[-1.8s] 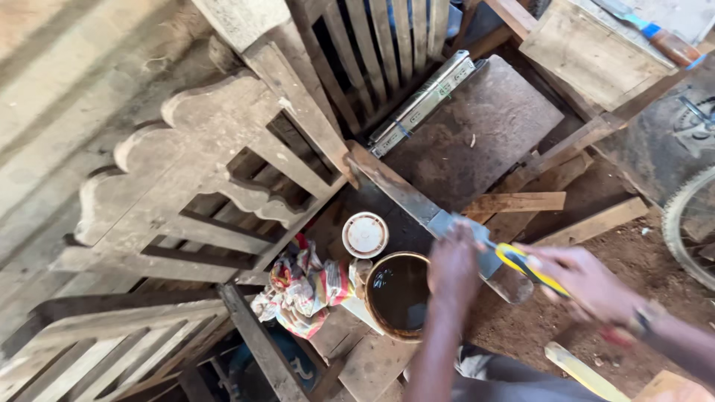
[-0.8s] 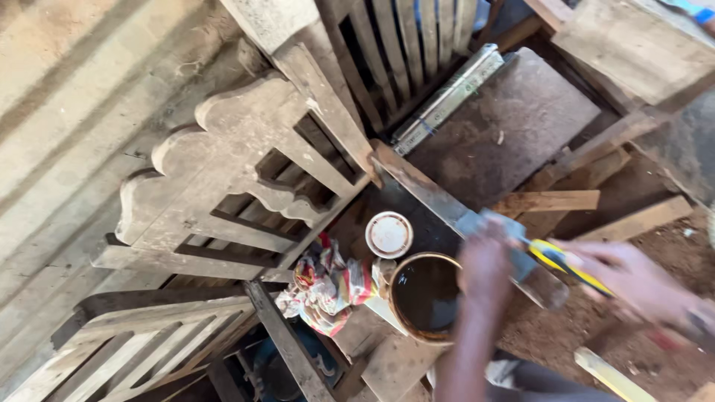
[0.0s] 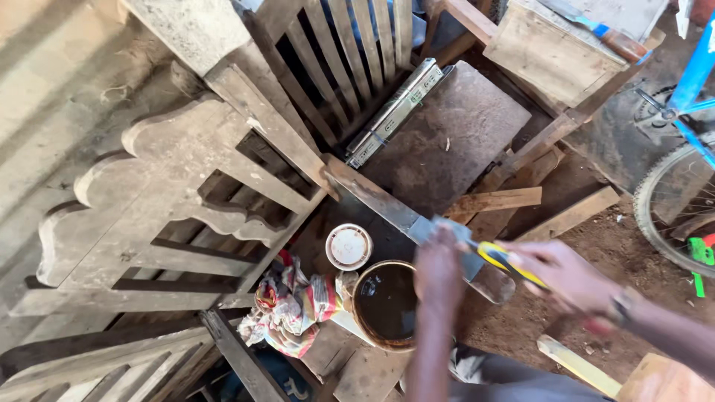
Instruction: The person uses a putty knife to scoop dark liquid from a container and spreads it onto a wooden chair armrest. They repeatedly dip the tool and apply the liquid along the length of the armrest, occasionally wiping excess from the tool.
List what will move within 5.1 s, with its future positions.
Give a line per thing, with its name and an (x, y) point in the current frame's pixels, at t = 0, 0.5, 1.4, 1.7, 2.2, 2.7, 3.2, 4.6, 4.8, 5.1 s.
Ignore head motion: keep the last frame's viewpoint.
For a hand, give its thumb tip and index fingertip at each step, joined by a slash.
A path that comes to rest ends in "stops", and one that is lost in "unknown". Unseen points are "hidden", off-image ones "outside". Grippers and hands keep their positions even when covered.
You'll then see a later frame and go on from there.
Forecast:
wide-bladed chisel with yellow and black handle: (480, 249) (469, 237) (526, 284) (468, 230) (489, 234) (513, 256) (518, 293) (477, 246) (449, 254) (512, 315)
left hand: (462, 253)/(453, 233) (449, 230)/(439, 218) (496, 280)/(481, 250) (448, 224)/(438, 207) (466, 238)/(460, 221) (486, 266)/(485, 252) (488, 293)/(470, 266) (447, 245)/(445, 246) (404, 252)/(391, 238) (436, 281)/(430, 264)
right hand: (520, 265)/(502, 250) (505, 244)/(493, 236) (549, 281)/(530, 270) (504, 237)/(494, 230) (528, 246)/(516, 237) (551, 273)/(534, 263) (558, 304)/(539, 287) (511, 251)/(495, 245) (491, 258)/(472, 246) (562, 325)/(524, 294)

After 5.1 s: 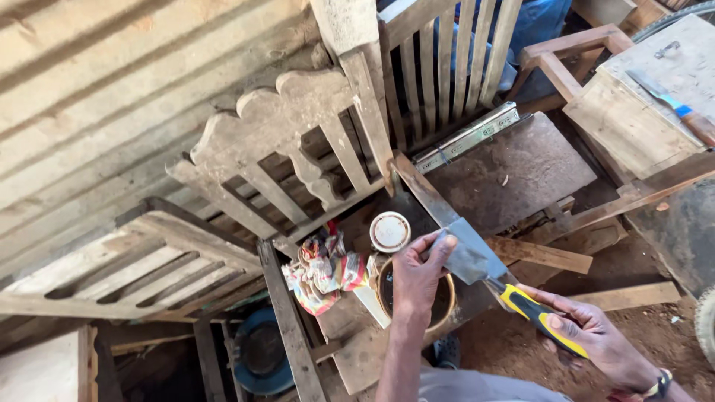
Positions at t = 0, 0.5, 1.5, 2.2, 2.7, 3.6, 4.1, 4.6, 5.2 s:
wide-bladed chisel with yellow and black handle: (505, 293) (535, 302) (520, 291) (516, 296) (523, 308) (498, 299) (451, 288) (447, 292) (450, 299)
left hand: (451, 238)/(451, 231) (497, 273)/(500, 259) (454, 268)/(449, 262) (446, 257)/(445, 256) (440, 232)/(454, 237) (412, 282)/(409, 278) (416, 281)/(411, 275) (433, 281)/(430, 282) (436, 278)/(434, 282)
right hand: (545, 317)/(523, 292) (534, 326)/(538, 316) (534, 314)/(537, 290) (540, 322)/(548, 287) (538, 329)/(542, 300) (507, 316)/(523, 303) (467, 308)/(464, 282) (450, 302)/(446, 282) (454, 307)/(450, 288)

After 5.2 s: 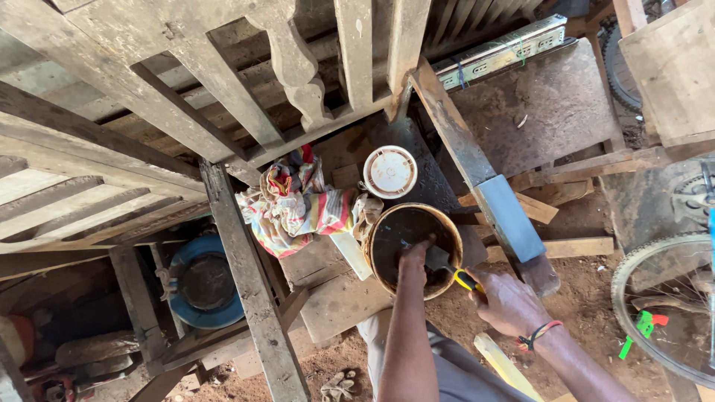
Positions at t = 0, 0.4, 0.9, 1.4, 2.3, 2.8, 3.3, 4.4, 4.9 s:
wide-bladed chisel with yellow and black handle: (454, 271) (456, 274) (494, 271) (609, 294) (665, 268) (665, 277) (678, 276) outside (702, 317)
left hand: (430, 238)/(424, 240) (428, 240)/(424, 239) (433, 231)/(441, 228) (538, 241)/(542, 238) (580, 233)/(568, 231) (582, 243)/(563, 246) (590, 234)/(571, 240) outside outside
right hand: (476, 296)/(469, 269) (473, 296)/(471, 271) (518, 305)/(520, 270) (644, 338)/(649, 296) outside outside outside (669, 316)/(664, 273) (638, 333)/(618, 312)

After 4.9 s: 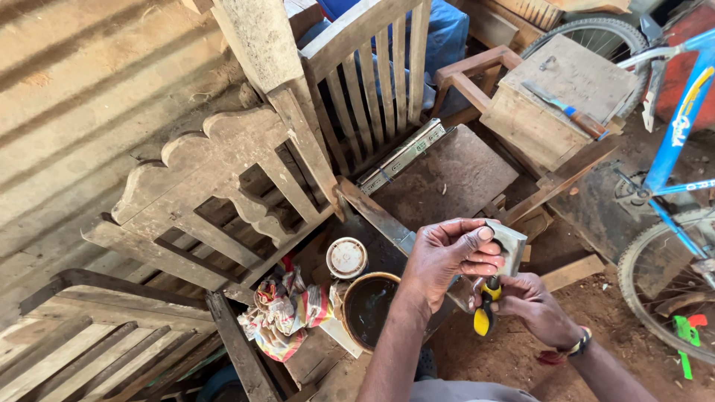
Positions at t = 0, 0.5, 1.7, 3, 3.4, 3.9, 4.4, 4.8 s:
wide-bladed chisel with yellow and black handle: (495, 276) (490, 274) (490, 268) (496, 271) (503, 274) (513, 276) (518, 279) (520, 279)
left hand: (483, 230)/(492, 224) (527, 243)/(497, 233) (497, 219)/(500, 224) (470, 204)/(492, 224) (477, 211)/(496, 227) (479, 222)/(497, 228) (483, 229)/(498, 231) (489, 233)/(502, 235)
right hand: (496, 304)/(478, 295) (488, 299)/(476, 284) (492, 289)/(479, 275) (504, 300)/(482, 281) (514, 299)/(483, 270) (530, 279)/(497, 269) (533, 279)/(508, 278) (533, 279)/(509, 271)

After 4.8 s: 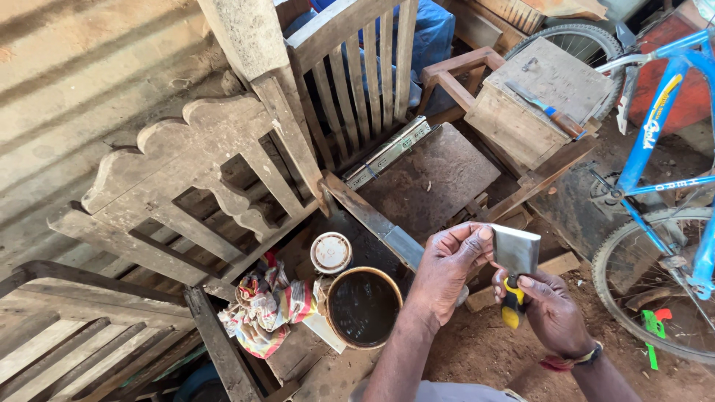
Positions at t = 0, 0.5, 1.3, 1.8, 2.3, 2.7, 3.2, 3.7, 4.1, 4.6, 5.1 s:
wide-bladed chisel with yellow and black handle: (514, 278) (512, 276) (510, 275) (504, 269) (506, 257) (499, 237) (516, 245) (516, 251) (515, 248) (512, 251) (507, 256)
left hand: (486, 232)/(498, 235) (486, 230)/(504, 235) (510, 236)/(496, 236) (521, 242)/(498, 234) (529, 251)/(506, 231) (503, 243)/(484, 207) (460, 238)/(464, 229) (444, 218)/(453, 239) (441, 229)/(447, 233) (438, 235)/(442, 232) (379, 280)/(379, 298)
right hand: (525, 279)/(501, 271) (524, 278)/(500, 271) (520, 274)/(499, 270) (518, 273)/(501, 265) (522, 271)/(509, 261) (514, 258)/(510, 233) (514, 260)/(504, 233) (510, 264)/(497, 238) (510, 263)/(494, 237) (505, 264)/(490, 238) (505, 269)/(494, 244)

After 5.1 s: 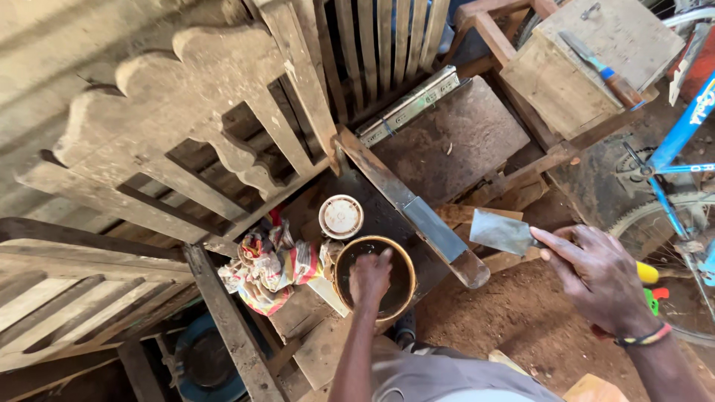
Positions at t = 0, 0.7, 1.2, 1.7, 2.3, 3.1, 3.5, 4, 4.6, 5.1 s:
wide-bladed chisel with yellow and black handle: (550, 246) (563, 269) (529, 260) (495, 253) (490, 261) (504, 266) (518, 288) (506, 273) (501, 275) (484, 256)
left hand: (389, 252)/(387, 270) (421, 247)/(419, 243) (492, 270)/(475, 239) (475, 259)/(459, 239) (464, 266)/(454, 240) (482, 265)/(470, 242) (487, 285)/(482, 256) (481, 276)/(472, 252) (476, 269)/(466, 247) (462, 263)/(455, 251)
right hand: (545, 259)/(535, 229) (556, 278)/(549, 256) (512, 263)/(513, 249) (502, 267)/(495, 242) (521, 279)/(512, 262) (534, 286)/(527, 268) (544, 308)/(536, 285) (540, 299)/(530, 278) (528, 292)/(522, 272) (514, 277)/(506, 256)

